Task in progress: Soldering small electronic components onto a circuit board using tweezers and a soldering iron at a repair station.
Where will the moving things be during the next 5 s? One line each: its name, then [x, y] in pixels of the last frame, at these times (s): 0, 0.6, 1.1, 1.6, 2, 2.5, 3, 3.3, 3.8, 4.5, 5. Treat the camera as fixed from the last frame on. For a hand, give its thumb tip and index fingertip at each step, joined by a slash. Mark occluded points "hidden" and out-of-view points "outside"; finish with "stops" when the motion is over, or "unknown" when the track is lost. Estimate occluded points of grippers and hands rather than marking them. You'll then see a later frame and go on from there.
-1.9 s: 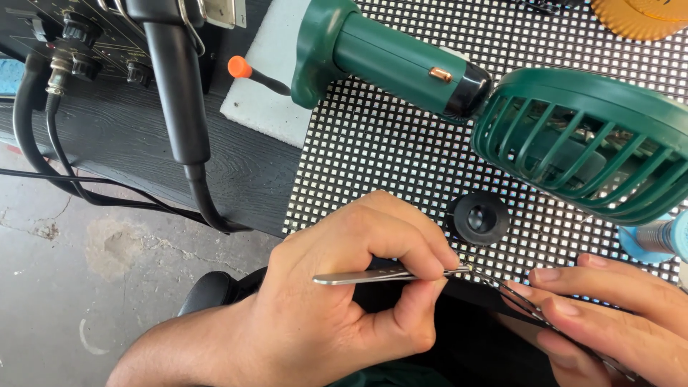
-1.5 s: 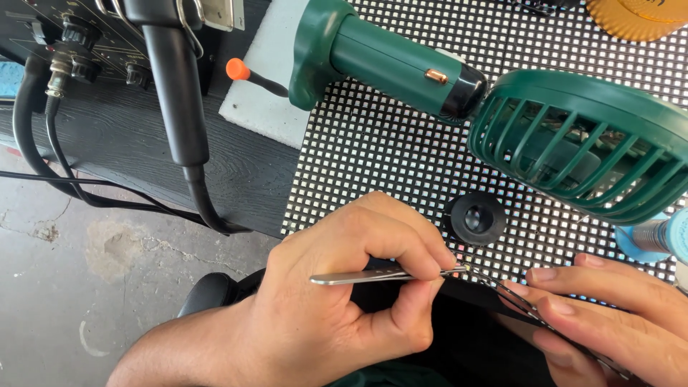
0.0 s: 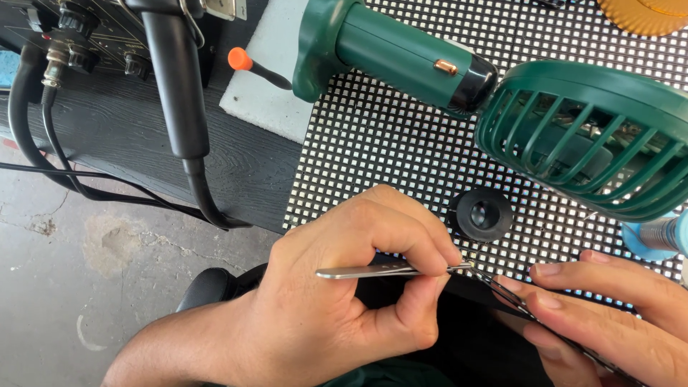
silver metal tweezers: [392, 270] [394, 275] [396, 270] [393, 270] [392, 270] [393, 269] [393, 268] [394, 269] [393, 267] [425, 331] [451, 322]
black curved-tip tweezers: [550, 328] [616, 345] [567, 333] [542, 322] [533, 321] [530, 321] [527, 319] [529, 319] [550, 326] [565, 329] [564, 329]
left hand: [439, 260]/[430, 265] [440, 272]/[431, 275] [439, 268]/[434, 267] [435, 266]/[429, 262] [435, 266]/[430, 263] [435, 267]/[431, 257] [437, 264]/[431, 259] [438, 264]/[435, 262] [445, 266]/[434, 246] [490, 347]/[454, 292] [497, 345]/[458, 301]
right hand: [542, 319]/[540, 294] outside/[579, 317] [559, 352]/[599, 324] [528, 331]/[549, 311] [516, 327]/[540, 313] [517, 326]/[541, 317] [515, 329]/[540, 316] [519, 328]/[542, 318] [540, 343]/[571, 323] [558, 358]/[587, 323] [554, 356]/[587, 326]

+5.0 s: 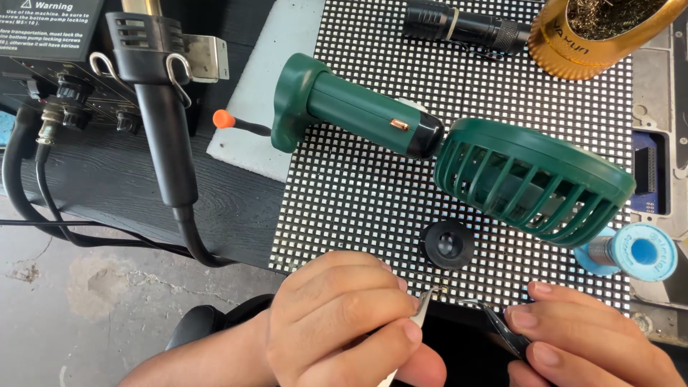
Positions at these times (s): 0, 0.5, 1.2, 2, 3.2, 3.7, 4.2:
silver metal tweezers: [402, 349] [400, 351] [398, 353] [377, 344] [352, 289] stops
black curved-tip tweezers: [519, 345] [506, 344] [496, 340] [493, 340] [484, 336] stops
left hand: [440, 367]/[408, 330] [442, 368]/[405, 335] [439, 375]/[403, 339] [408, 354]/[387, 323] [396, 286]/[388, 283] [398, 284]/[391, 282] [398, 281]/[394, 280]
right hand: [515, 372]/[535, 341] [501, 367]/[521, 343] [485, 357]/[506, 341] [482, 357]/[505, 343] [480, 354]/[501, 339] stops

